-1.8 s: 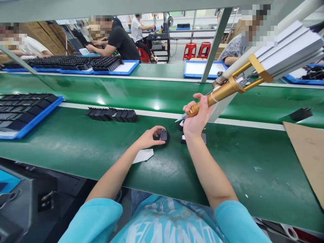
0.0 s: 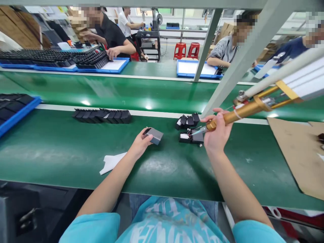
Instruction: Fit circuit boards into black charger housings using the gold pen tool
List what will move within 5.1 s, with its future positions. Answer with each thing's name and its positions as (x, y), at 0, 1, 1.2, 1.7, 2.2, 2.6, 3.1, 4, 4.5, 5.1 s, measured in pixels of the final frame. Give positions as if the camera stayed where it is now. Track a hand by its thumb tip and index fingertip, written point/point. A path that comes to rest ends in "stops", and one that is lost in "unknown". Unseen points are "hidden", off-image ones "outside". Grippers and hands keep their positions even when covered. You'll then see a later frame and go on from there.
gold pen dispenser tool: (246, 111) (242, 94) (242, 94) (242, 94) (242, 94) (242, 94) (242, 94) (263, 117) (266, 95) (266, 95)
white wiping cloth: (112, 163) (114, 172) (138, 152) (154, 150) (143, 161) (137, 166) (286, 205) (193, 162) stops
black charger housing: (153, 136) (122, 144) (121, 143) (136, 140) (112, 130) (137, 126) (144, 136) (148, 138) (148, 139) (154, 148)
black charger housing: (223, 112) (223, 112) (223, 112) (223, 112) (223, 112) (223, 112) (223, 112) (193, 104) (166, 124) (170, 127)
left hand: (153, 134)/(153, 129) (124, 151)/(118, 134) (125, 150)/(115, 134) (137, 148)/(131, 131) (113, 138)/(101, 122) (143, 130)/(134, 120) (149, 141)/(146, 128) (152, 143)/(152, 130) (153, 145)/(153, 131) (152, 144)/(154, 136)
right hand: (219, 113)/(221, 113) (121, 168)/(121, 169) (144, 153)/(143, 152) (154, 151)/(156, 150) unknown

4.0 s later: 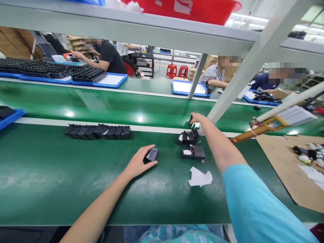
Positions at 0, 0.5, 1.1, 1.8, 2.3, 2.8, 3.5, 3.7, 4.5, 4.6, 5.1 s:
gold pen dispenser tool: (253, 133) (251, 115) (251, 115) (259, 158) (259, 154) (259, 155) (256, 155) (255, 155) (260, 160) stops
black charger housing: (151, 155) (151, 157) (159, 167) (162, 179) (181, 180) (182, 181) (188, 178) (188, 178) (171, 177) (171, 176) (172, 179)
black charger housing: (192, 120) (170, 140) (172, 143) stops
left hand: (155, 161)/(154, 146) (156, 163)/(155, 147) (156, 162)/(156, 153) (164, 182)/(159, 171) (179, 183)/(178, 171) (180, 184)/(177, 173) (190, 180)/(182, 167) (190, 181)/(182, 167) (169, 175)/(173, 169) (168, 177)/(173, 170) (171, 179)/(174, 171)
right hand: (189, 121)/(190, 116) (170, 146)/(167, 135) (248, 121)/(264, 111) (238, 154)/(237, 144) (240, 158)/(226, 149) (243, 160)/(228, 148) (244, 162)/(224, 153) (246, 164)/(224, 151) (272, 170)/(242, 152) (272, 170)/(244, 152) (273, 171)/(246, 152)

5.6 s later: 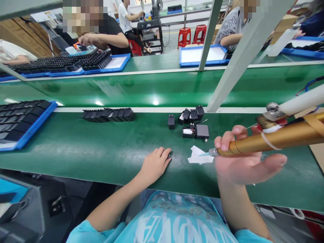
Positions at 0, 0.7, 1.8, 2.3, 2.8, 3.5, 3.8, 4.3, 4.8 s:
gold pen dispenser tool: (271, 140) (268, 137) (269, 133) (272, 134) (268, 132) (252, 123) (250, 129) (252, 128) (249, 129)
black charger housing: (167, 157) (152, 154) (136, 115) stops
black charger housing: (172, 122) (172, 122) (169, 122) (164, 136) (163, 141) (168, 148) (171, 151) (172, 153) (176, 154)
left hand: (168, 157)/(170, 151) (149, 142)/(157, 139) (175, 129)/(174, 116) (169, 136)/(172, 133) (166, 144)/(167, 133) (172, 152)/(171, 142) (176, 155)/(175, 145) (176, 157)/(175, 146) (178, 158)/(179, 145)
right hand: (287, 153)/(248, 129) (286, 152)/(253, 130) (275, 148)/(250, 129) (274, 148)/(249, 130) (271, 145)/(247, 128) (230, 129)/(215, 120) (234, 138)/(214, 123) (235, 138)/(215, 126) (241, 143)/(210, 124)

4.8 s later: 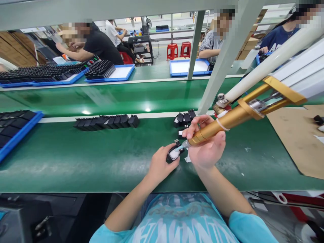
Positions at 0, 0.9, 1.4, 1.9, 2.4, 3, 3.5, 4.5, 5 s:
gold pen dispenser tool: (228, 120) (230, 120) (234, 120) (234, 121) (234, 121) (236, 120) stops
black charger housing: (174, 153) (165, 152) (166, 153) (169, 153) (170, 155) (158, 155) (146, 136) (133, 120) (133, 120)
black charger housing: hidden hidden (197, 100) (197, 100) (197, 100) (197, 100) (197, 100) (155, 101) (165, 127)
left hand: (177, 158)/(176, 145) (168, 157)/(168, 147) (167, 147)/(171, 143) (170, 155)/(172, 150) (170, 157)/(172, 151) (155, 144)/(162, 141) (152, 136)/(150, 128) (156, 108)/(150, 96) (165, 134)/(167, 123)
right hand: (224, 131)/(201, 120) (233, 130)/(208, 114) (235, 127)/(215, 114) (236, 128)/(216, 115) (235, 127)/(219, 114) (234, 127)/(222, 118) (232, 127)/(220, 118) stops

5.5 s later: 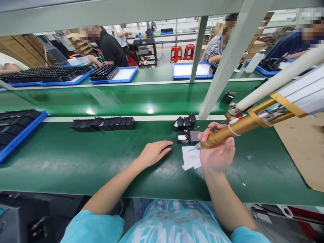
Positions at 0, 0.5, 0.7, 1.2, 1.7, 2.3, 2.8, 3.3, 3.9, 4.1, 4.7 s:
gold pen dispenser tool: (237, 128) (236, 128) (234, 130) (233, 131) (233, 131) (231, 133) (231, 131) (235, 132) stops
black charger housing: (165, 148) (168, 157) (167, 157) (173, 157) (173, 157) (182, 157) (170, 156) (165, 154) (165, 153) (166, 154) (150, 149)
left hand: (169, 150)/(172, 144) (164, 151)/(169, 149) (168, 158)/(169, 149) (175, 161)/(173, 152) (176, 162)/(173, 152) (183, 163)/(182, 149) (171, 161)/(171, 150) (167, 152)/(172, 147) (167, 154)/(170, 149) (168, 156)/(169, 150) (147, 140)/(154, 135)
right hand: (230, 137)/(218, 128) (228, 138)/(218, 129) (223, 138)/(218, 125) (224, 140)/(207, 129) (225, 142)/(207, 128) (220, 144)/(205, 131) (232, 148)/(212, 126) (230, 142)/(217, 122) (227, 141)/(218, 123) (228, 141)/(218, 123) (223, 140)/(223, 124)

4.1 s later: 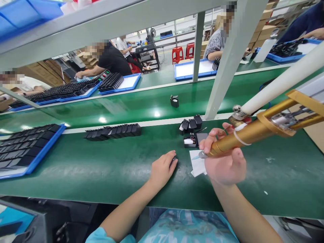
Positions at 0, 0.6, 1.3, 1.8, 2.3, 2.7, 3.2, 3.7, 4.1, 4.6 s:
black charger housing: (172, 161) (155, 156) (119, 145) stops
black charger housing: (175, 101) (175, 101) (175, 101) (150, 101) (161, 142) (163, 155) (169, 158) (183, 158) stops
left hand: (176, 161)/(176, 155) (152, 146)/(160, 141) (122, 143)/(115, 137) (157, 107)/(145, 98) (165, 150)/(167, 130) (169, 158)/(168, 144) (173, 163)/(171, 152) (183, 163)/(183, 153) stops
right hand: (238, 147)/(225, 127) (232, 145)/(231, 127) (231, 144)/(231, 125) (230, 141)/(230, 125) (231, 144)/(230, 125) (228, 142)/(230, 125) (220, 139)/(219, 124) (241, 145)/(218, 128) (241, 145)/(217, 132) (241, 146)/(218, 127)

